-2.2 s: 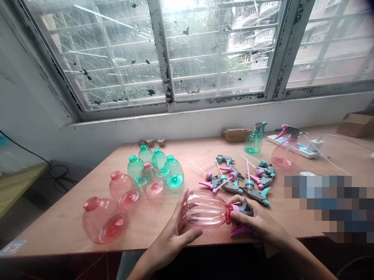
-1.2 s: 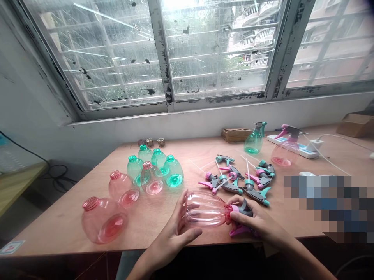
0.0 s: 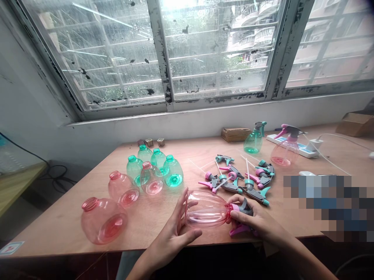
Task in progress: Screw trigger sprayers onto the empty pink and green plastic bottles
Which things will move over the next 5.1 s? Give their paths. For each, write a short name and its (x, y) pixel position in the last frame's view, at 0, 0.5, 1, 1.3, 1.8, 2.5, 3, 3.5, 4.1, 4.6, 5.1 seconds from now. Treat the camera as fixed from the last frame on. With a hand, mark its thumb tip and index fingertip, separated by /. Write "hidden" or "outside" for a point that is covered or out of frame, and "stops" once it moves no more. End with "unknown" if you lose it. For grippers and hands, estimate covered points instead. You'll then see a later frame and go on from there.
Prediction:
left hand: (199, 231)/(187, 188) (198, 226)/(186, 190) (200, 228)/(184, 187) (201, 229)/(189, 188) (199, 229)/(186, 188) (191, 216)/(188, 189) (199, 228)/(187, 188) (194, 219)/(188, 190) (194, 217)/(188, 189) (196, 220)/(188, 188) (193, 222)/(188, 190)
right hand: (229, 211)/(228, 209) (229, 213)/(228, 211) (230, 212)/(229, 209) (229, 211)/(228, 208) (229, 213)/(229, 212) (228, 219)/(230, 212) (229, 213)/(231, 212) stops

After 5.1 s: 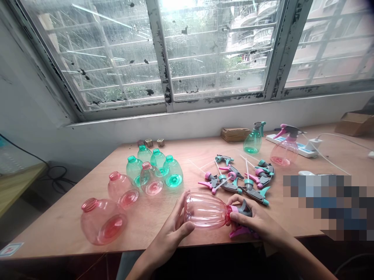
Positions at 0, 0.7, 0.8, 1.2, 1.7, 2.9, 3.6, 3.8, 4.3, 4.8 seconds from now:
pink plastic bottle: (205, 211) (206, 213) (206, 213) (207, 213) (206, 214) (207, 213) (206, 215) (207, 216) (209, 219) (206, 212)
left hand: (192, 222)/(188, 190) (201, 237)/(188, 190) (197, 230)/(188, 191) (200, 233)/(187, 188) (200, 229)/(191, 190) (202, 235)/(188, 188) (202, 237)/(194, 193) (204, 243)/(195, 195) (205, 251)/(195, 197) (194, 221)/(190, 190)
right hand: (228, 213)/(230, 210) (229, 210)/(230, 208) (229, 212)/(230, 210) (229, 211)/(230, 208) (231, 204)/(230, 210) (234, 199)/(229, 209) (244, 195)/(223, 203) (243, 195)/(224, 199) (239, 191)/(225, 199) (241, 194)/(226, 202)

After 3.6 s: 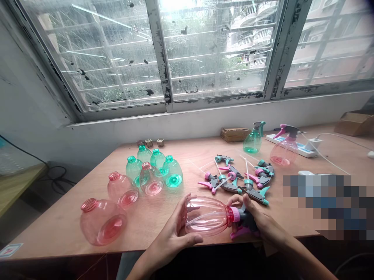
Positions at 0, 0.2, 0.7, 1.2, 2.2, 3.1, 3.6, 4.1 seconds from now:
pink plastic bottle: (206, 215) (207, 217) (209, 219) (206, 212) (200, 207) (201, 208) (235, 161) (247, 144)
pink and grey trigger sprayer: (245, 219) (246, 219) (247, 219) (245, 217) (238, 205) (237, 203) (275, 144) (251, 126)
left hand: (202, 238)/(194, 194) (204, 243)/(195, 195) (205, 252)/(194, 197) (194, 221)/(190, 190) (195, 220)/(186, 188) (196, 225)/(184, 188) (193, 221)/(186, 189) (194, 222)/(196, 196)
right hand: (244, 195)/(223, 203) (242, 195)/(223, 199) (239, 191)/(225, 199) (240, 194)/(226, 202) (237, 192)/(228, 196) (236, 196)/(227, 192) (278, 144)/(272, 137) (247, 128)/(246, 124)

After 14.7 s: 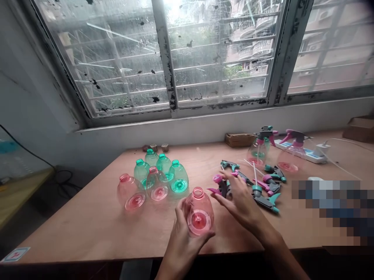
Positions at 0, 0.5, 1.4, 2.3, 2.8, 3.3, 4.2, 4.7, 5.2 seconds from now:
pink plastic bottle: (199, 213) (194, 204) (206, 204) (206, 201) (209, 202) (208, 206) stops
pink and grey trigger sprayer: (223, 187) (262, 204) (247, 207) (245, 217) (245, 218) (249, 218) (247, 219) stops
left hand: (210, 230)/(189, 198) (197, 213)/(186, 187) (213, 223)/(202, 192) (204, 212)/(187, 188) (200, 217)/(190, 191) (210, 225)/(191, 190) (206, 221)/(187, 188) (205, 221)/(190, 189) (207, 224)/(189, 189)
right hand: (215, 193)/(217, 174) (256, 202)/(249, 190) (239, 224)/(236, 190) (232, 213)/(233, 205) (231, 216)/(232, 211) (233, 214)/(234, 210) (231, 217)/(232, 212) (232, 216)/(234, 216) (230, 218)/(231, 217)

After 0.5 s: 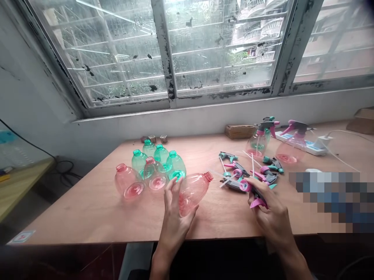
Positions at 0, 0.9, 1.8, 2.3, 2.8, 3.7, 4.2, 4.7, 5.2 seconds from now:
pink plastic bottle: (192, 193) (203, 193) (202, 191) (206, 192) (205, 195) stops
pink and grey trigger sprayer: (256, 194) (241, 197) (239, 206) (239, 207) (242, 207) (240, 208) stops
left hand: (193, 202)/(182, 177) (207, 212)/(198, 182) (199, 201)/(184, 178) (195, 206)/(186, 181) (205, 213)/(187, 181) (201, 209)/(183, 178) stops
right hand: (251, 193)/(245, 181) (232, 213)/(232, 181) (226, 202)/(228, 195) (225, 205)/(227, 200) (227, 203)/(229, 199) (225, 206)/(226, 201) (226, 206)/(229, 205) (224, 207)/(225, 206) (224, 206)/(225, 204)

